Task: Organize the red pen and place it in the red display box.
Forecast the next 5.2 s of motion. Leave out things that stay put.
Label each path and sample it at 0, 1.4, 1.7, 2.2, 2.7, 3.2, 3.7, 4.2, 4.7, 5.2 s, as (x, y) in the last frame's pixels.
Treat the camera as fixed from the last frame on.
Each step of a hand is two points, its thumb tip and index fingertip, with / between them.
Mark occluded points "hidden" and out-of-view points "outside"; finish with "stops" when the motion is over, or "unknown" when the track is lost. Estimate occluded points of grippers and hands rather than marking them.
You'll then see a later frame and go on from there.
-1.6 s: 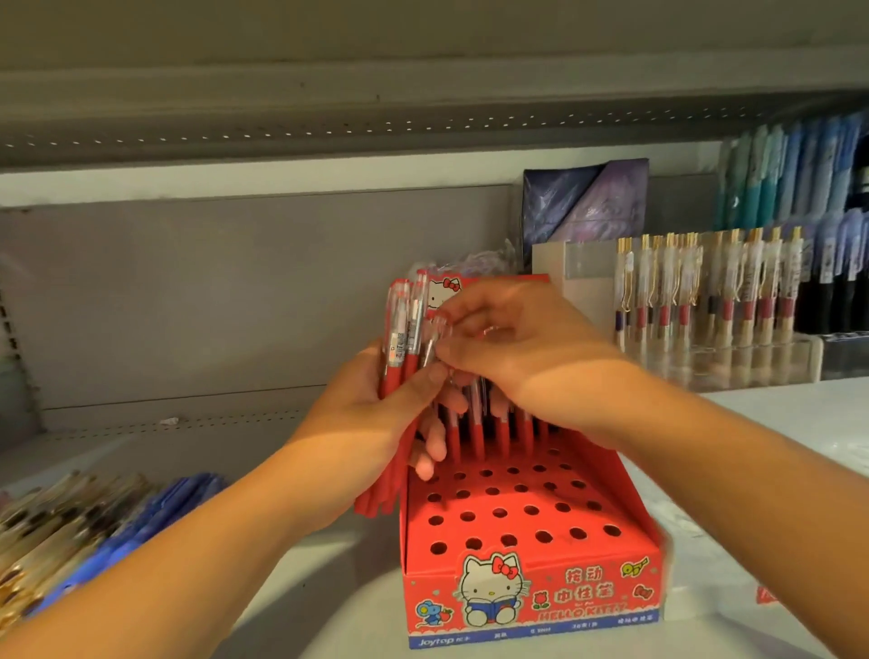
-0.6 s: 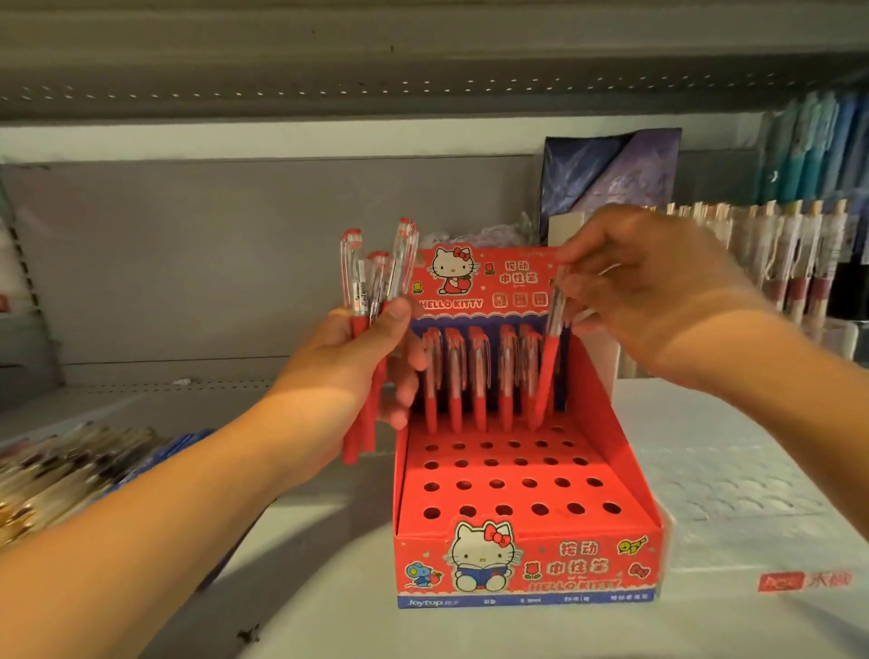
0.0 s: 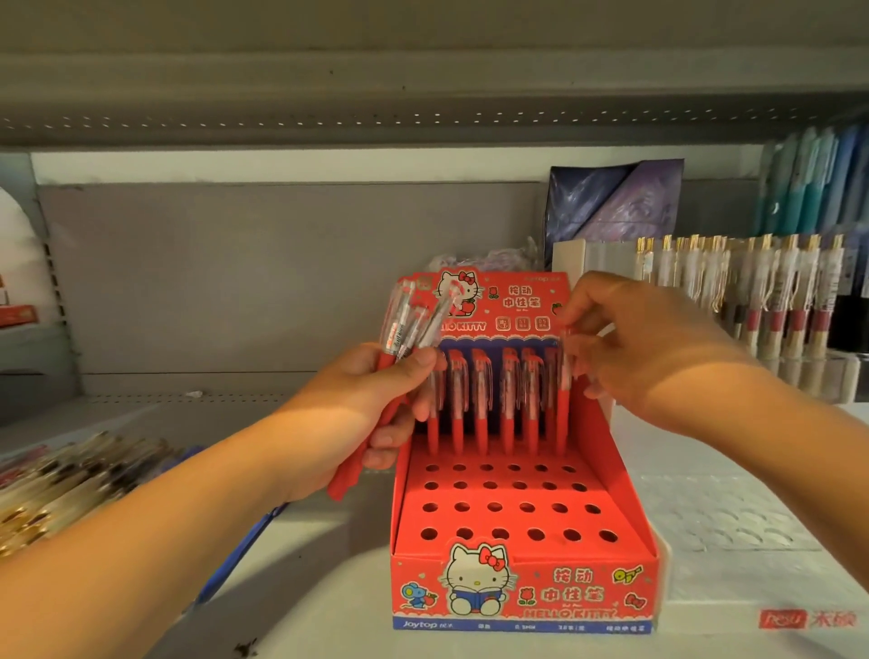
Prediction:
red pen with clear cap: (563, 394) (552, 420) stops
red pen with clear cap: (411, 370) (461, 358) (442, 399) (415, 419) (415, 430) stops
red pen with clear cap: hidden hidden hidden hidden (410, 381) (453, 360) (469, 393) (449, 423) stops
red pen with clear cap: hidden hidden hidden hidden hidden hidden hidden (409, 373) (451, 366) (498, 377)
red pen with clear cap: (380, 378) (367, 368) (363, 356) (362, 357) (392, 372) (378, 337) (377, 364) (390, 365) (400, 378) (414, 380)
left hand: (433, 355)/(443, 374) (415, 351)/(452, 361) (405, 330)/(430, 323) (377, 330)/(382, 326) (436, 349)/(449, 356) (402, 320)/(420, 316) (394, 346)/(397, 348) (424, 341)/(439, 339) (429, 356)/(454, 361) (436, 355)/(459, 349)
right hand: (570, 332)/(558, 334) (504, 316)/(526, 282) (476, 356)/(476, 317) (453, 386)/(436, 350) (464, 324)/(450, 301) (501, 293)/(527, 279) (479, 333)/(497, 310) (460, 383)/(447, 369) (483, 310)/(498, 278) (486, 317)/(508, 284)

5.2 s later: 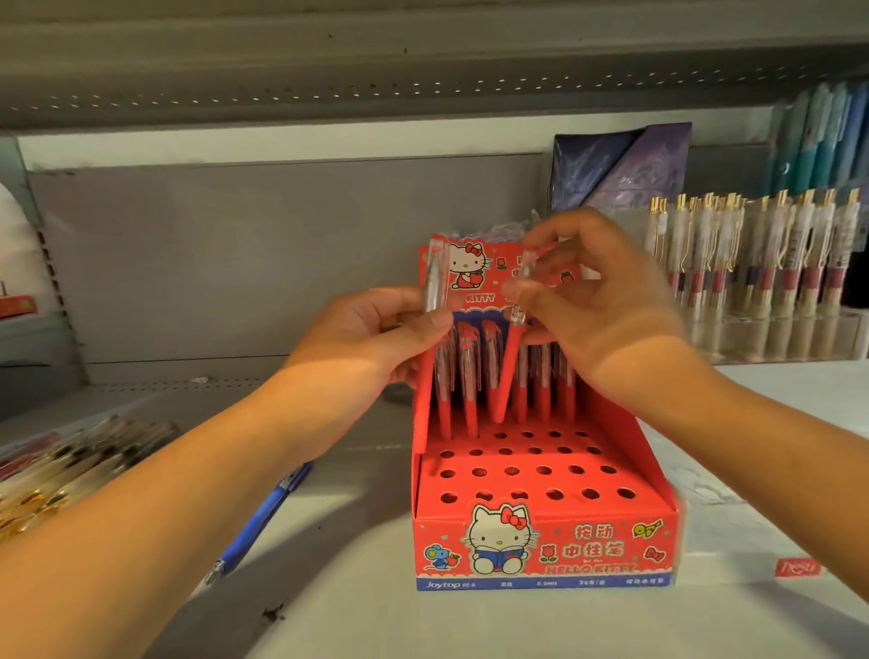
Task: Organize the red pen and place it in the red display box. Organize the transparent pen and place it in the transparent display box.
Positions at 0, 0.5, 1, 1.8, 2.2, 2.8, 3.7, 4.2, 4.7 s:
red pen with clear cap: (513, 340) (498, 383) (496, 384) (496, 384) (496, 384) (496, 384) hidden hidden hidden
red pen with clear cap: (428, 347) (442, 356) (457, 371) (536, 351) (533, 353) (521, 384) hidden hidden hidden
left hand: (449, 319)/(471, 315) (459, 334)/(475, 319) (484, 372)/(467, 291) (441, 408)/(439, 345) (422, 421)/(442, 356) (422, 420)/(441, 353) (77, 426)/(100, 403) outside outside
right hand: (497, 282)/(522, 244) (469, 337)/(487, 310) (488, 268)/(492, 245) (535, 316)/(531, 263) (537, 314)/(537, 265) (519, 376)/(507, 330) (182, 441)/(192, 403) outside outside

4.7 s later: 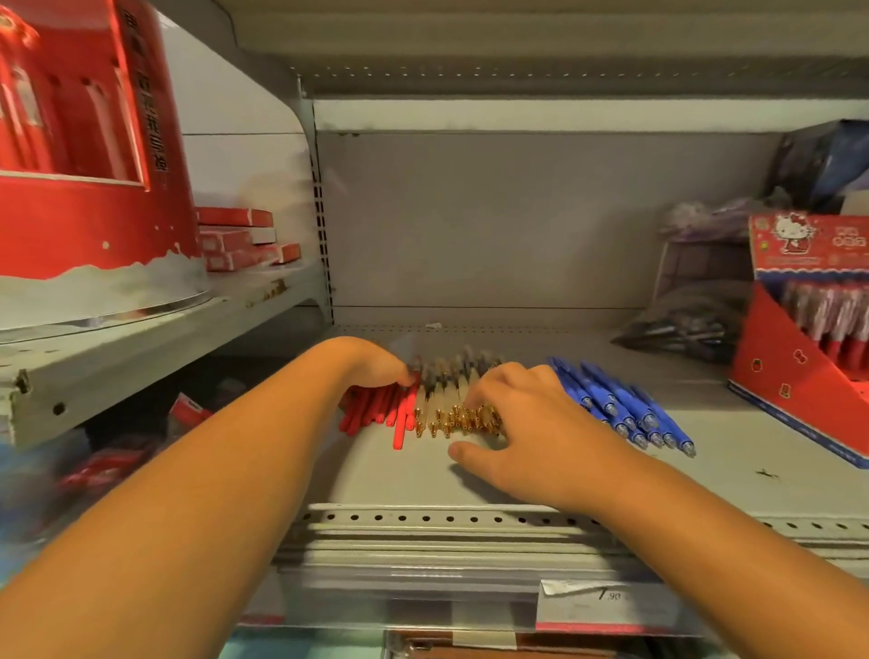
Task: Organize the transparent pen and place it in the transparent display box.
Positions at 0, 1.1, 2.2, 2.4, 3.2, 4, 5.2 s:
bunch of red pens: (382, 405) (371, 409) (399, 310) (462, 285) outside outside outside
left hand: (405, 378)/(393, 417) (399, 400)/(378, 420) (415, 325)/(414, 321) (489, 287)/(490, 292) outside outside outside
right hand: (446, 441)/(459, 398) (406, 396)/(427, 407) (426, 294)/(423, 294) (488, 256)/(479, 249) outside outside outside

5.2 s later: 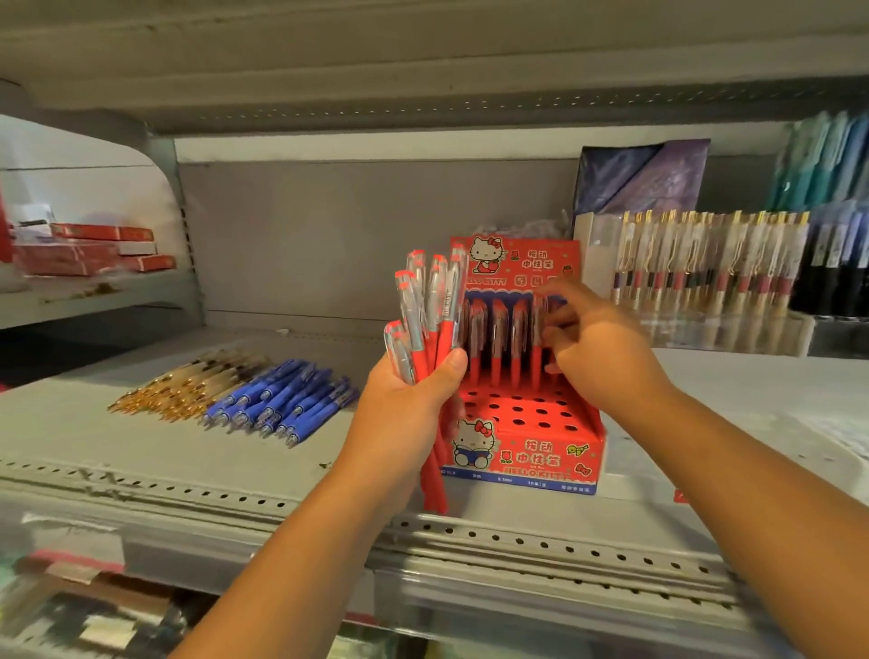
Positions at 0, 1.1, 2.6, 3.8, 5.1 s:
bunch of red pens: (428, 360) (435, 367) (419, 366) (419, 367) (405, 365)
red pen with clear cap: hidden (451, 347) (564, 345) hidden hidden
red pen with clear cap: hidden hidden hidden (454, 379) (479, 333)
left hand: (456, 350)/(457, 369) (463, 358)/(458, 372) (447, 358)/(442, 379) (458, 358)/(460, 363) (432, 352)/(436, 361)
right hand: (553, 328)/(525, 287) (469, 308)/(474, 280) (579, 301)/(560, 296) (468, 320)/(468, 305) (462, 292)/(496, 271)

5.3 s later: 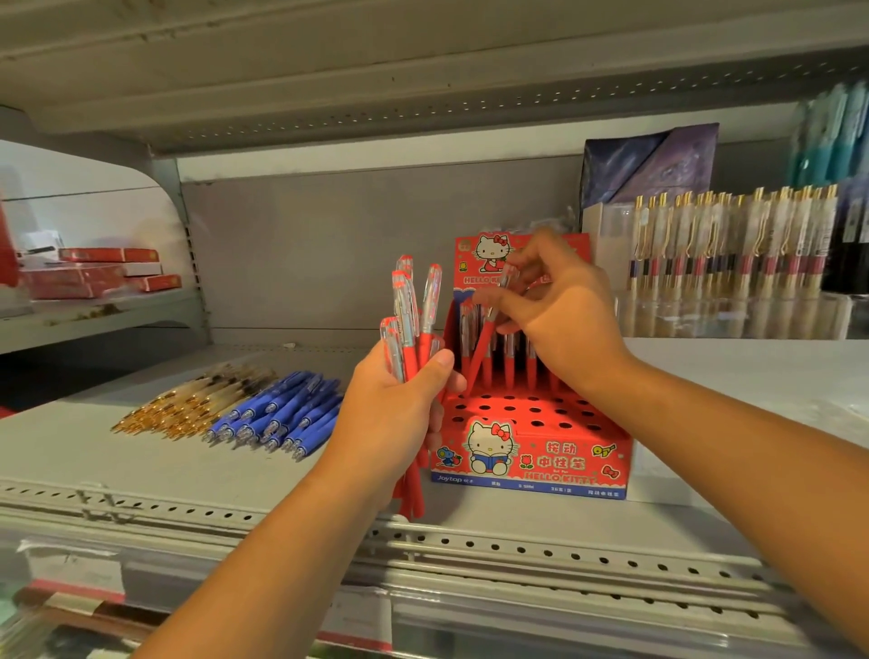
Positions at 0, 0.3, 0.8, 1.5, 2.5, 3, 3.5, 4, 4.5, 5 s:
red pen with clear cap: (486, 333) (466, 347) (465, 345) hidden (466, 348) stops
red pen with clear cap: hidden hidden hidden (433, 402) (503, 331) (484, 350) stops
red pen with clear cap: hidden hidden hidden hidden hidden (435, 338) (447, 338) (511, 302) (511, 330) (509, 351)
left hand: (442, 350)/(444, 356) (443, 345)/(443, 352) (450, 343)/(450, 353) (448, 336)/(452, 339) (433, 342)/(441, 372) (437, 347)/(455, 363) (443, 343)/(452, 344) (430, 338)/(450, 345) (428, 329)/(452, 334) (445, 342)/(457, 361)
right hand: (471, 287)/(503, 264) (469, 318)/(459, 294) (469, 315)/(456, 289) (456, 343)/(440, 320) (502, 278)/(524, 262) (483, 324)/(475, 314) (466, 304)/(455, 277) (511, 253)/(509, 219) (500, 292)/(503, 256) (499, 313)/(509, 312)

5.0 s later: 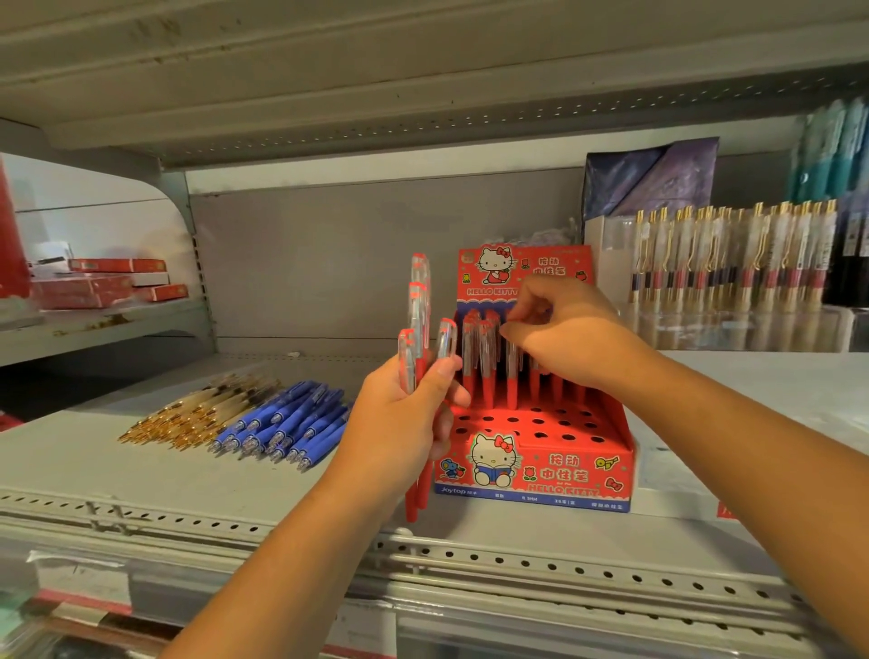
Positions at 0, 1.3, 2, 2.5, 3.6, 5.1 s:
bunch of red pens: (420, 376) (424, 378) (435, 378) (440, 380) (432, 392) (445, 386)
red pen with clear cap: (437, 401) (554, 337) (543, 341) (533, 358) (535, 367) (535, 367)
red pen with clear cap: hidden (432, 349) (449, 352) (464, 353) (501, 348) (560, 364)
left hand: (449, 355)/(460, 373) (448, 358)/(468, 375) (462, 390)/(482, 387) (456, 365)/(467, 394) (463, 365)/(474, 366) (461, 369)/(484, 366)
right hand: (502, 325)/(511, 324) (571, 281)/(557, 261) (557, 287)/(544, 268) (535, 315)/(525, 304) (521, 296)/(519, 261) (553, 328)/(546, 324)

